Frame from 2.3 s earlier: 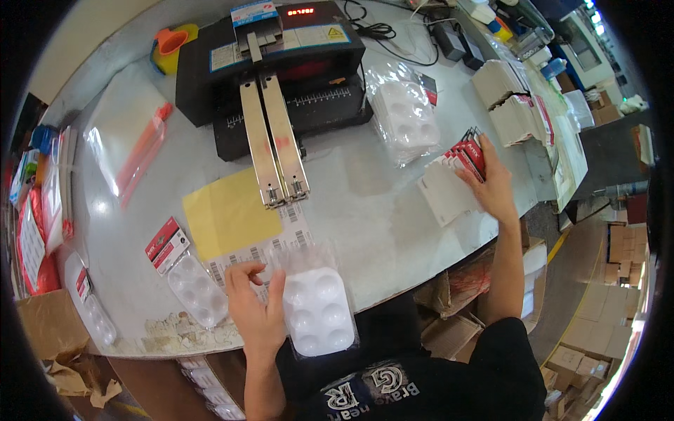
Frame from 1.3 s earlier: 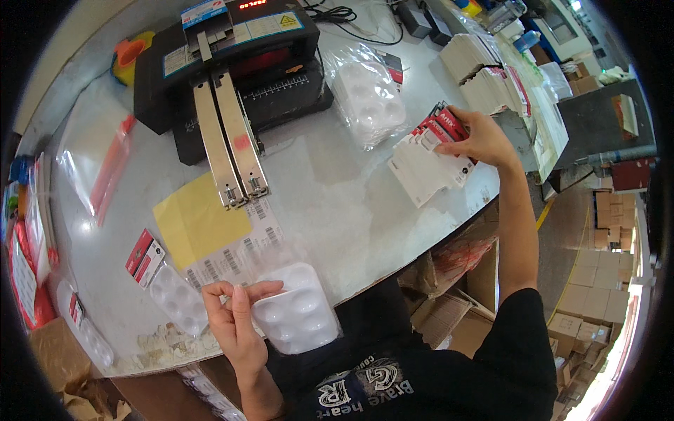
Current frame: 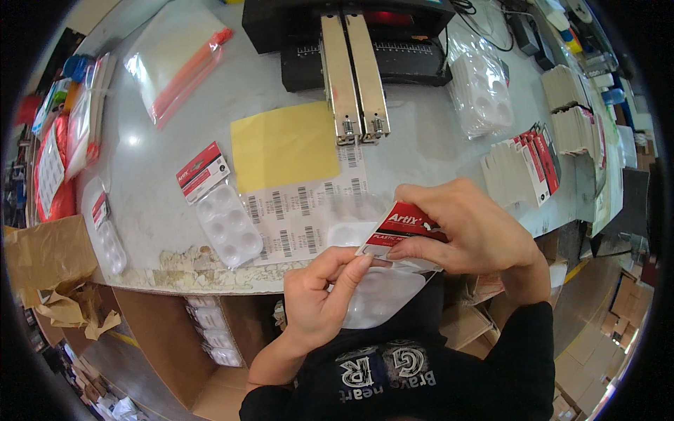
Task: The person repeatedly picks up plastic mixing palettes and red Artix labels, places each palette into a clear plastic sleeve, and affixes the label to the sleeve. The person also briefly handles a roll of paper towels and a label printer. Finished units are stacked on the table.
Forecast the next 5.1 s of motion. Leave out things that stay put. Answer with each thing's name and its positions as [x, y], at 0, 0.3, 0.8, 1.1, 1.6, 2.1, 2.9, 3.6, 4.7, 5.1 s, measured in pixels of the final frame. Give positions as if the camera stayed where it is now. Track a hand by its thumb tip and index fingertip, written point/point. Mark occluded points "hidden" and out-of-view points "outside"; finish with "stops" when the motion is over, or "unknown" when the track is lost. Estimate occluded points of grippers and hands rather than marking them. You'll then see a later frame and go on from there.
white palette in clear sleeve: [379, 292] [381, 297] [353, 284] [354, 284] [349, 282] [347, 279] [351, 284] [354, 218] [211, 237] [211, 237]
red Artix header card: [405, 234] [405, 228] [349, 200] [353, 198] [350, 197] [347, 192] [349, 198] [342, 132] [200, 171] [200, 171]
left hand: [364, 261]/[368, 255] [358, 261]/[361, 256] [305, 232]/[319, 230] [310, 230]/[322, 229] [302, 226]/[313, 222] [300, 223]/[314, 224] [300, 231]/[311, 238] [307, 158]/[318, 171] [337, 229]/[321, 235] [336, 236]/[321, 240]
right hand: [399, 257]/[404, 219] [409, 245]/[408, 199] [411, 233]/[401, 228] [412, 223]/[404, 225] [409, 231]/[405, 240] [407, 220]/[400, 226] [410, 230]/[407, 234] [395, 152]/[389, 157] [517, 165]/[547, 134] [515, 167]/[549, 141]

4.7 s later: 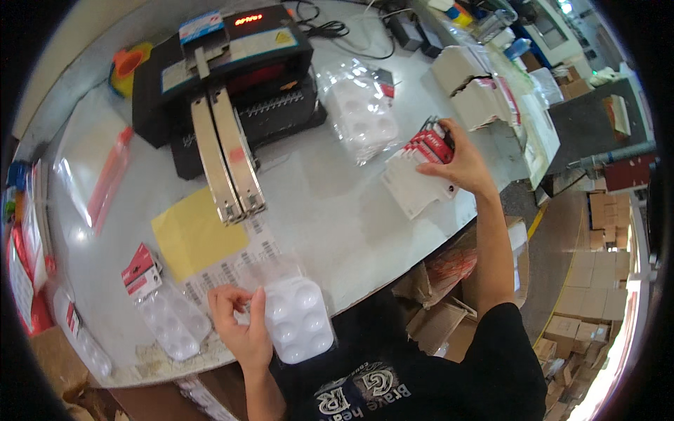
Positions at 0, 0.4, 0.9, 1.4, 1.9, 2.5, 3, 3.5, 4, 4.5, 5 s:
white palette in clear sleeve: [297, 319] [296, 318] [303, 329] [314, 339] [285, 333] [270, 274] [181, 324] [170, 328] stops
red Artix header card: [435, 147] [434, 146] [425, 194] [300, 286] [258, 266] [237, 205] [140, 270] [143, 277] stops
white palette in clear sleeve: hidden hidden hidden hidden hidden [285, 323] [285, 323] [287, 321] [294, 329] [299, 338] [279, 338]
red Artix header card: hidden hidden hidden hidden hidden hidden hidden [446, 144] [446, 151] [300, 277] [267, 274]
left hand: [261, 292]/[250, 301] [260, 299]/[250, 306] [275, 306]/[283, 292] [284, 311]/[286, 310] [231, 303]/[239, 295] [217, 234]/[231, 242] [134, 294]/[141, 292] [257, 290]/[250, 294] [259, 299]/[252, 306] [281, 308]/[292, 303] [241, 308]/[251, 305]
right hand: [420, 168]/[445, 122] [420, 169]/[451, 127] [395, 220]/[405, 163] [299, 311]/[300, 274] [309, 276]/[311, 276] [285, 206]/[286, 215] [457, 138]/[452, 130] [427, 159]/[449, 125] [428, 162]/[450, 137] [296, 296]/[301, 269] [309, 280]/[318, 264]

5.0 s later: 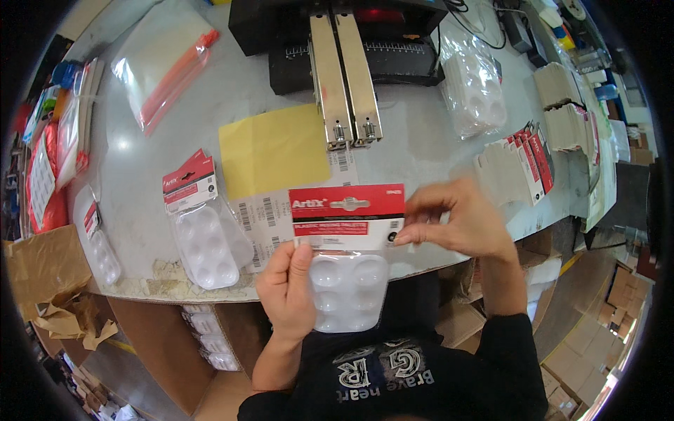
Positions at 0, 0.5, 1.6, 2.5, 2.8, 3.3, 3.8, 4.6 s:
white palette in clear sleeve: [347, 293] [348, 293] [171, 259] stops
red Artix header card: [347, 217] [341, 217] [157, 199] stops
white palette in clear sleeve: hidden hidden [350, 269] [361, 287] [357, 288] [361, 291] [349, 289] [365, 299]
red Artix header card: hidden hidden [537, 157] [526, 155] [522, 149] [519, 147] [519, 150] [411, 231]
left hand: [306, 247]/[316, 246] [299, 242]/[310, 247] [270, 226]/[250, 221] [347, 244]/[354, 237] [349, 246]/[356, 239] [355, 251]/[363, 240] [334, 249]/[344, 238] [354, 263]/[360, 256]
right hand: [393, 237]/[404, 223] [397, 246]/[399, 250] [518, 167]/[540, 144] [509, 168]/[538, 139] [505, 166]/[537, 139] [505, 165]/[537, 143] [499, 160]/[527, 146] [395, 265]/[405, 216]

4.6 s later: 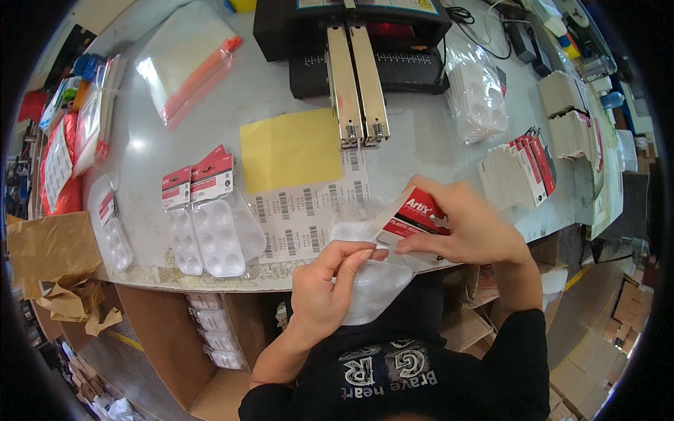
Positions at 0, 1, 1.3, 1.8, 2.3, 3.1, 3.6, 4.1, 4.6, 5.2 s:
white palette in clear sleeve: [371, 290] [376, 288] [375, 287] [348, 273] [354, 275] [234, 238] [207, 240] stops
red Artix header card: [414, 220] [399, 228] [393, 222] [351, 200] [354, 198] [202, 173] [184, 183] stops
white palette in clear sleeve: hidden hidden hidden hidden hidden [356, 262] [356, 262] [359, 266] [361, 282] [382, 280]
red Artix header card: hidden hidden hidden hidden hidden hidden [539, 158] [535, 157] [541, 157] [416, 228]
left hand: [362, 252]/[368, 247] [364, 249]/[367, 248] [349, 245]/[351, 242] [309, 226]/[316, 219] [313, 219]/[324, 225] [197, 192]/[206, 198] [331, 227]/[320, 228] [331, 230]/[324, 235] [340, 240]/[351, 232] [369, 259]/[378, 252]
right hand: [399, 252]/[410, 208] [392, 254]/[400, 218] [397, 238]/[403, 203] [400, 223]/[395, 231] [399, 216]/[399, 223] [541, 154]/[540, 154] [521, 169]/[546, 144] [523, 171]/[540, 148] [533, 164]/[540, 145] [403, 256]/[404, 218]

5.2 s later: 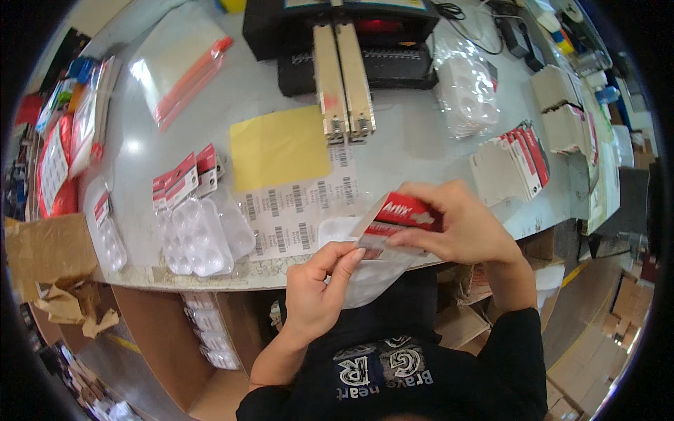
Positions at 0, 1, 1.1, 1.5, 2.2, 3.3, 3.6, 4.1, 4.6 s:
white palette in clear sleeve: [371, 276] [339, 266] [339, 264] [346, 229] [261, 233] [197, 241] stops
red Artix header card: [402, 222] [337, 194] [338, 192] [337, 155] [241, 159] [182, 185] stops
white palette in clear sleeve: hidden hidden hidden hidden [344, 257] [361, 264] [372, 280] [367, 285] [340, 272]
red Artix header card: hidden hidden hidden hidden hidden [536, 153] [415, 219] [374, 222] [345, 200]
left hand: [357, 254]/[366, 247] [294, 221]/[304, 219] [293, 222]/[304, 221] [302, 174]/[312, 186] [208, 183]/[218, 181] [333, 227]/[340, 222] [356, 250]/[367, 245] [350, 250]/[353, 246] [303, 229]/[309, 221]
right hand: [391, 251]/[391, 212] [389, 218]/[383, 225] [391, 219]/[386, 225] [378, 177]/[377, 183] [456, 107]/[454, 115] [517, 158]/[538, 140] [416, 231]/[420, 193] [369, 249]/[378, 217] [397, 231]/[391, 231]

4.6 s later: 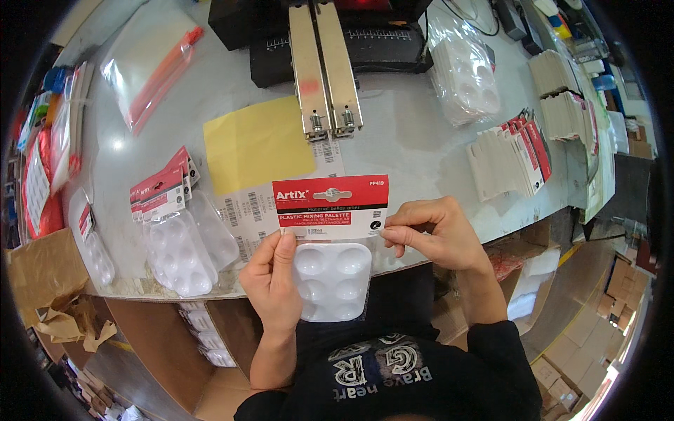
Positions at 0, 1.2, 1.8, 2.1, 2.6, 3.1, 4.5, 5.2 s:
white palette in clear sleeve: [331, 281] [280, 243] [163, 270] stops
red Artix header card: [331, 207] [252, 160] [149, 211] stops
white palette in clear sleeve: [334, 252] [334, 252] [338, 261] [349, 264] [356, 276] [361, 285] [345, 273] [336, 238]
red Artix header card: hidden hidden [533, 139] [527, 140] [528, 141] [465, 223] [339, 202] [324, 167]
left hand: [287, 238]/[293, 227] [210, 192]/[218, 193] [313, 225]/[301, 225] [313, 231]/[313, 224] [323, 237]/[327, 228] [351, 252]/[361, 240] [296, 229]/[310, 235] [282, 193]/[303, 204]
right hand: [390, 235]/[383, 234] [476, 138]/[467, 140] [512, 149]/[538, 123] [507, 149]/[536, 126] [518, 153]/[530, 125] [457, 223]/[461, 177] [391, 229]/[388, 233] [374, 184]/[374, 191]

